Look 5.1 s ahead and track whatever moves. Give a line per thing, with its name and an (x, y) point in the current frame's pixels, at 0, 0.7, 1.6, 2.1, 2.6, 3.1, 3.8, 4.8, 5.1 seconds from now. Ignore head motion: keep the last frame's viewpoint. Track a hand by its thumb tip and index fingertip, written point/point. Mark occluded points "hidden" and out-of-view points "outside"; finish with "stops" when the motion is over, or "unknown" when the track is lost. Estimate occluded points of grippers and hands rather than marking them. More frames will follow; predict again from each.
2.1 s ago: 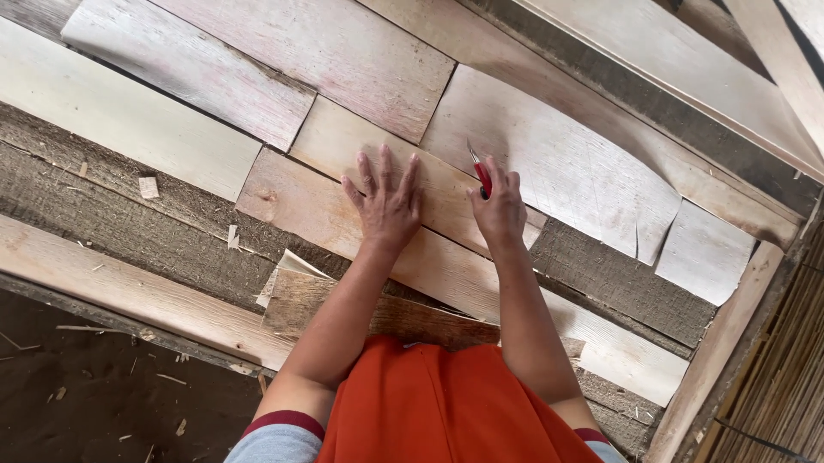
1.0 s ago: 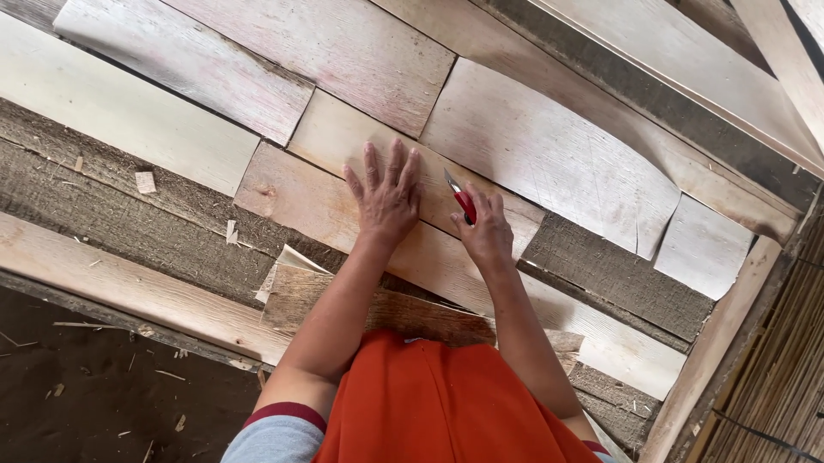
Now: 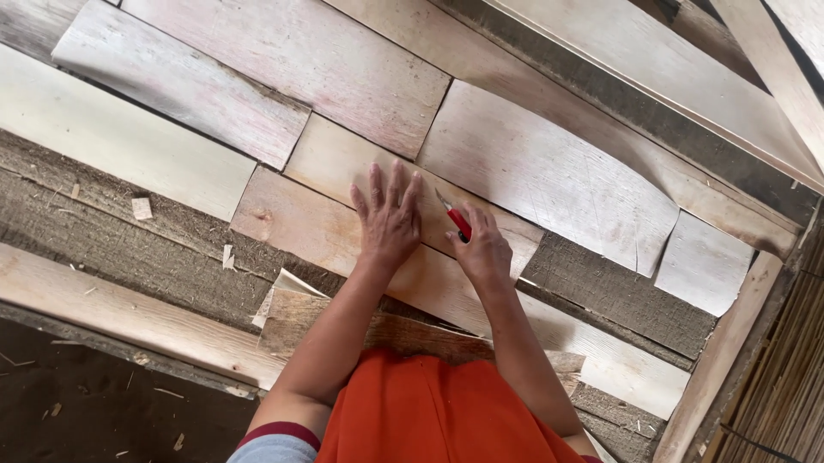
red utility knife: (457, 221) (474, 229) (475, 232) (462, 292) (440, 329) (592, 358) (688, 391) (657, 369) (658, 370)
dark brown wood veneer strip: (412, 337) (412, 337) (412, 337) (412, 337) (417, 347) (517, 333) (600, 298) (659, 321) (657, 315)
left hand: (419, 206)/(421, 174) (440, 218)/(418, 172) (441, 217)/(419, 170) (425, 211)/(412, 174) (317, 253)/(324, 231) (440, 299)/(438, 277) (615, 313)/(605, 280) (591, 319)/(619, 295) (583, 314)/(614, 291)
right hand: (447, 235)/(464, 203) (462, 247)/(473, 208) (463, 249)/(474, 204) (453, 312)/(456, 292) (433, 356)/(434, 341) (557, 370)/(562, 356) (650, 398)/(651, 382) (658, 343)/(659, 346) (650, 343)/(652, 352)

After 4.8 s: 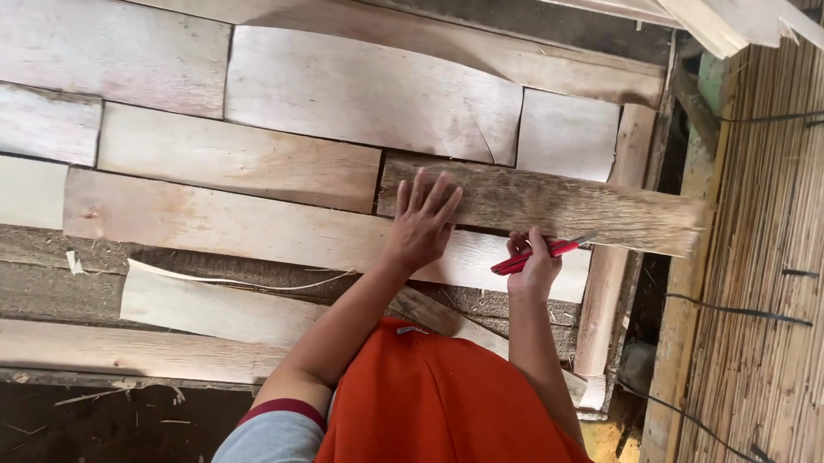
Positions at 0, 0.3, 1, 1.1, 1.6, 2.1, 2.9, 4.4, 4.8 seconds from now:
red utility knife: (541, 255) (538, 255) (624, 242) (596, 226) (527, 269) (513, 288) (480, 328) (468, 377) (453, 383)
dark brown wood veneer strip: (541, 208) (538, 203) (624, 161) (548, 146) (308, 186) (324, 257) (299, 330) (298, 342) (298, 333)
narrow wooden slat: (466, 332) (466, 332) (466, 332) (466, 332) (466, 332) (466, 332) (466, 332) (441, 392) (434, 387)
left hand: (452, 223)/(462, 190) (445, 221)/(461, 188) (475, 216)/(455, 163) (469, 230)/(466, 184) (400, 248)/(374, 226) (392, 291)/(394, 294) (408, 360)/(423, 304) (426, 339)/(422, 316) (428, 343)/(425, 310)
right hand: (533, 228)/(540, 232) (524, 231)/(530, 240) (592, 215)/(618, 219) (554, 214)/(581, 205) (500, 259)/(518, 242) (486, 288)/(502, 267) (476, 348)/(479, 323) (444, 385)/(454, 376) (441, 389)/(453, 375)

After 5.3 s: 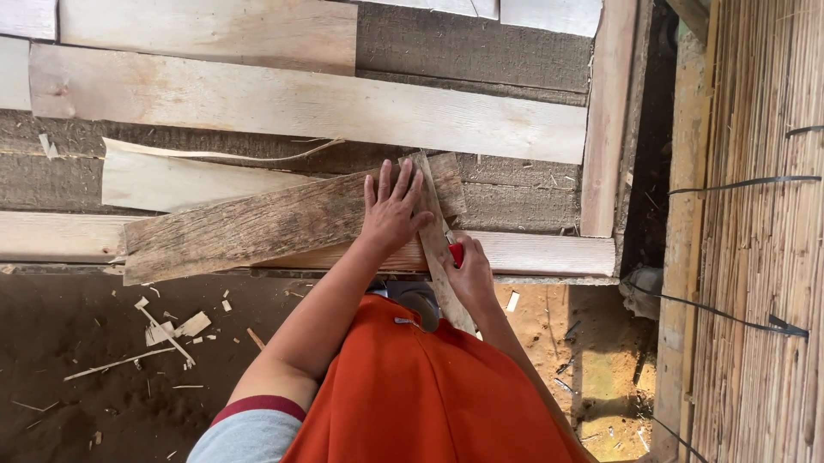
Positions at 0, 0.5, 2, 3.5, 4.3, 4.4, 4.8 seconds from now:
red utility knife: (456, 252) (459, 251) (437, 177) (441, 185) (435, 179) (436, 187) (447, 222)
right hand: (442, 258)/(453, 245) (445, 260)/(454, 251) (430, 185)/(437, 179) (439, 187)/(445, 190) (433, 196)/(439, 194) (434, 202)/(443, 198) (444, 232)/(448, 227)

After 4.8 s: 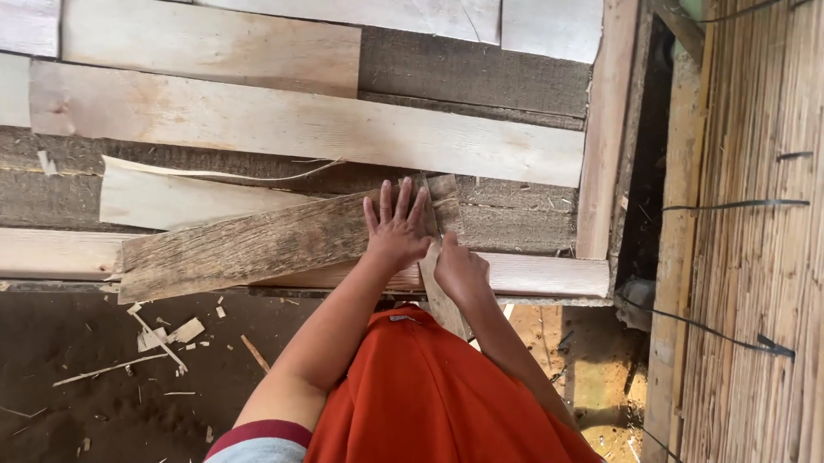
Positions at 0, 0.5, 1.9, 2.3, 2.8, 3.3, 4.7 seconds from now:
red utility knife: (443, 244) (441, 215) (443, 241) (452, 256) (432, 194) (434, 208) (461, 212)
right hand: (441, 254)/(444, 249) (436, 221)/(446, 219) (439, 248)/(444, 245) (447, 260)/(453, 257) (429, 201)/(444, 193) (430, 229)/(440, 216) (437, 202)/(463, 193)

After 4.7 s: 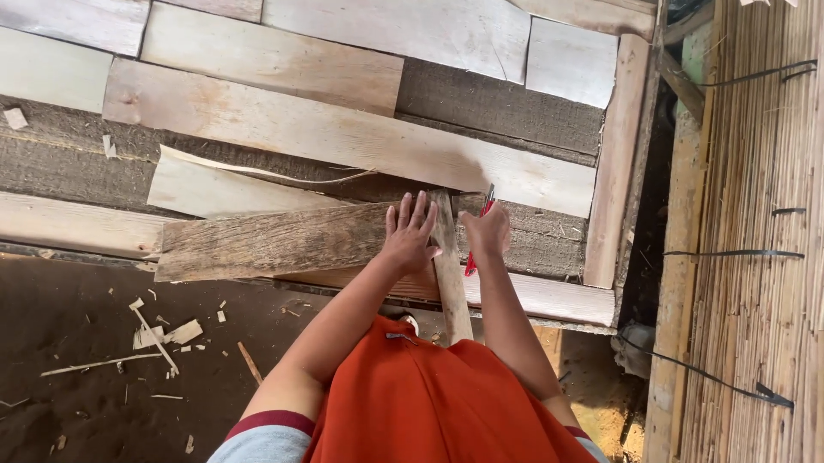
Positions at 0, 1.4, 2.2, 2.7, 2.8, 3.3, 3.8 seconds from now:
red utility knife: (480, 229) (492, 241) (502, 237) (521, 217) (524, 204) (517, 212) (549, 174)
dark brown wood veneer strip: (306, 242) (293, 241) (384, 99) (457, 99) (478, 124) (513, 153) (577, 126)
narrow wooden slat: (449, 275) (481, 243) (471, 263) stops
left hand: (441, 252)/(435, 206) (395, 208)/(407, 212) (410, 143)/(386, 83) (411, 136)/(407, 93) (424, 144)/(431, 110) (467, 146)/(488, 114) (394, 127)/(397, 82)
right hand: (459, 217)/(483, 213) (472, 262)/(494, 244) (489, 210)/(502, 206) (512, 183)/(513, 173) (519, 169)/(521, 159) (513, 181)/(519, 183) (563, 143)/(565, 147)

